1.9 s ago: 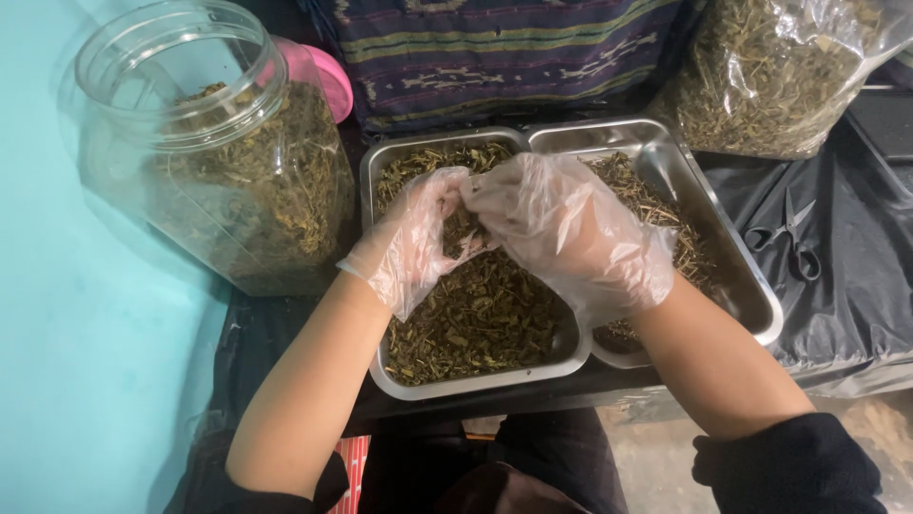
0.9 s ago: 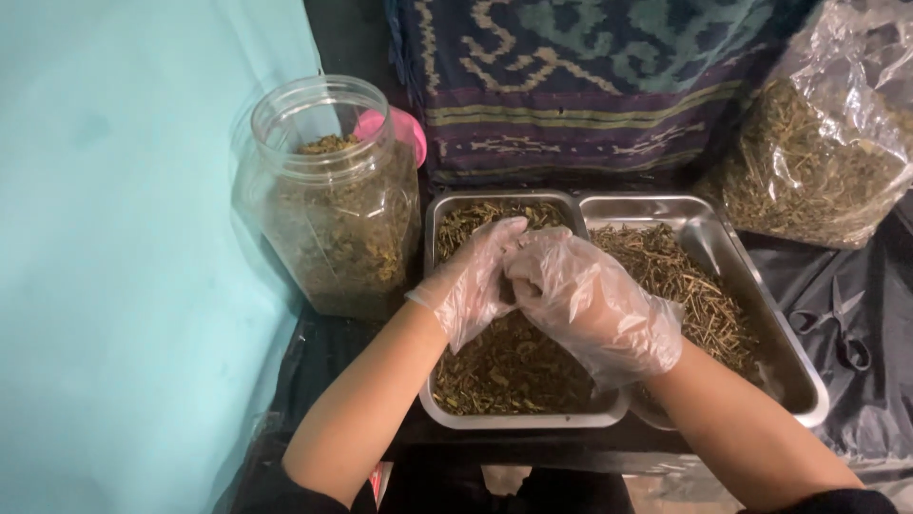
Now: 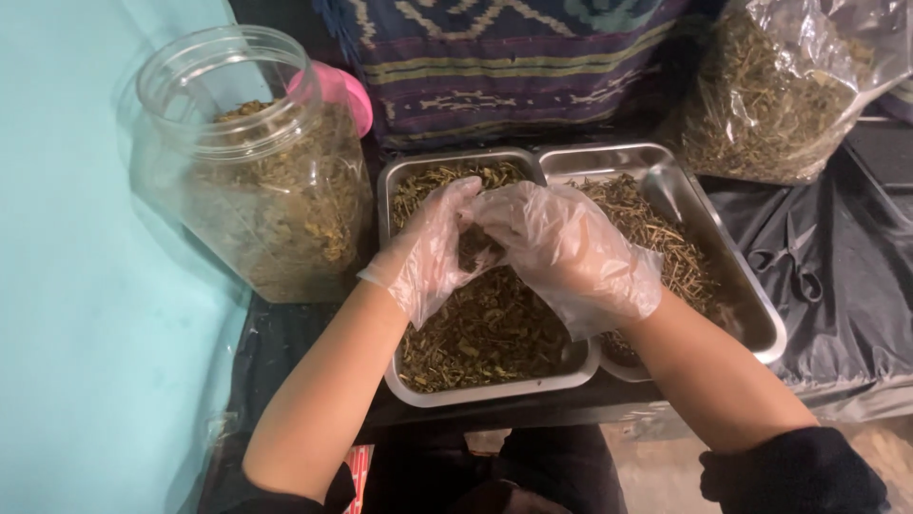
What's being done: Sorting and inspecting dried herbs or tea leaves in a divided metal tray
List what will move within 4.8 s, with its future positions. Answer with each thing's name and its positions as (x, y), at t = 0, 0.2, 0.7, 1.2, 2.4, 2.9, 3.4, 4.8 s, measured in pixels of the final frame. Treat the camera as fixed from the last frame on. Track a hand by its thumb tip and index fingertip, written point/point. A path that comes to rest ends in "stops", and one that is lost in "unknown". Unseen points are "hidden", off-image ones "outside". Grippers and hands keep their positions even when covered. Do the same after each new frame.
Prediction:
handful of dried leaves: (478, 246) (485, 239) (484, 234) (482, 223) (480, 232) stops
left hand: (458, 183)/(490, 201) (459, 188)/(483, 203) (464, 183)/(504, 194) (454, 180)/(509, 190) (462, 184)/(502, 205) (454, 180)/(497, 198) (462, 177)/(472, 178) (461, 181)/(504, 197)
right hand: (494, 256)/(481, 239) (501, 248)/(488, 231) (518, 241)/(505, 223) (537, 221)/(525, 202) (527, 202)/(518, 182) (542, 191)/(543, 201) (506, 245)/(507, 238) (511, 234)/(519, 231)

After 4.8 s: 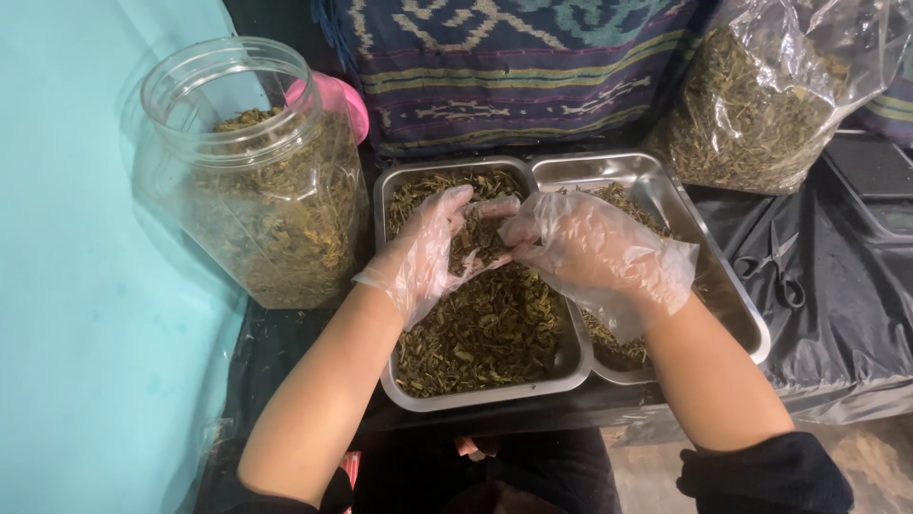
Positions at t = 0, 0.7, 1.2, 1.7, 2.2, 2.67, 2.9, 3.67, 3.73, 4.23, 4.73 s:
handful of dried leaves: (476, 238) (482, 237) (476, 249) (487, 242) (447, 218) hidden hidden hidden hidden hidden hidden
left hand: (459, 188)/(500, 204) (443, 181)/(492, 201) (444, 180)/(495, 205) (450, 184)/(485, 210) (449, 177)/(467, 185) (469, 150)/(456, 201) outside/(324, 74) outside/(235, 3) (242, 23)/(262, 27) outside outside
right hand: (508, 241)/(515, 238) (511, 229)/(500, 227) (474, 232)/(465, 238) (509, 222)/(495, 216) (505, 211)/(502, 232) (501, 255)/(491, 278) (511, 279)/(486, 267) (503, 277)/(488, 269) (503, 276)/(487, 268) (506, 275)/(487, 272) (513, 264)/(488, 262)

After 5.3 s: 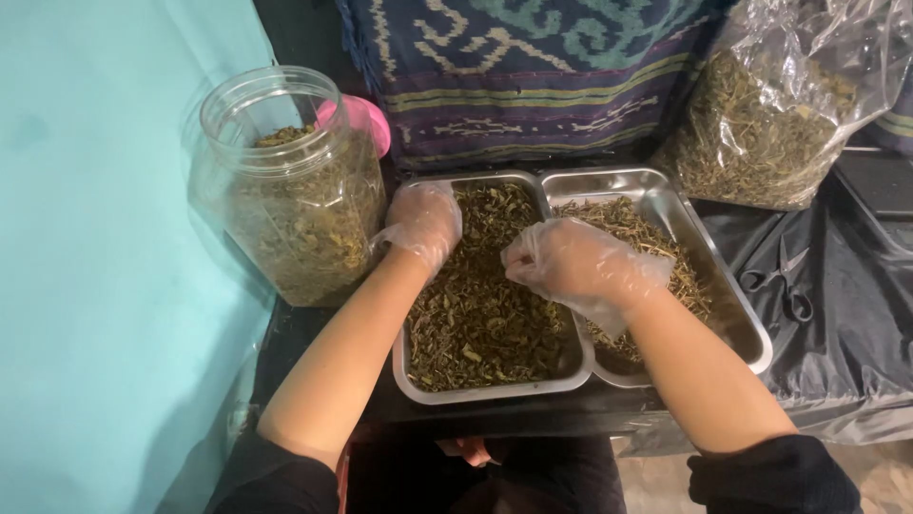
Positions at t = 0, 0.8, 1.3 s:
left hand: (449, 203)/(443, 214) (501, 224)/(504, 223) (462, 222)/(468, 207)
right hand: (512, 270)/(507, 264) (529, 232)/(508, 221) (562, 226)/(549, 239)

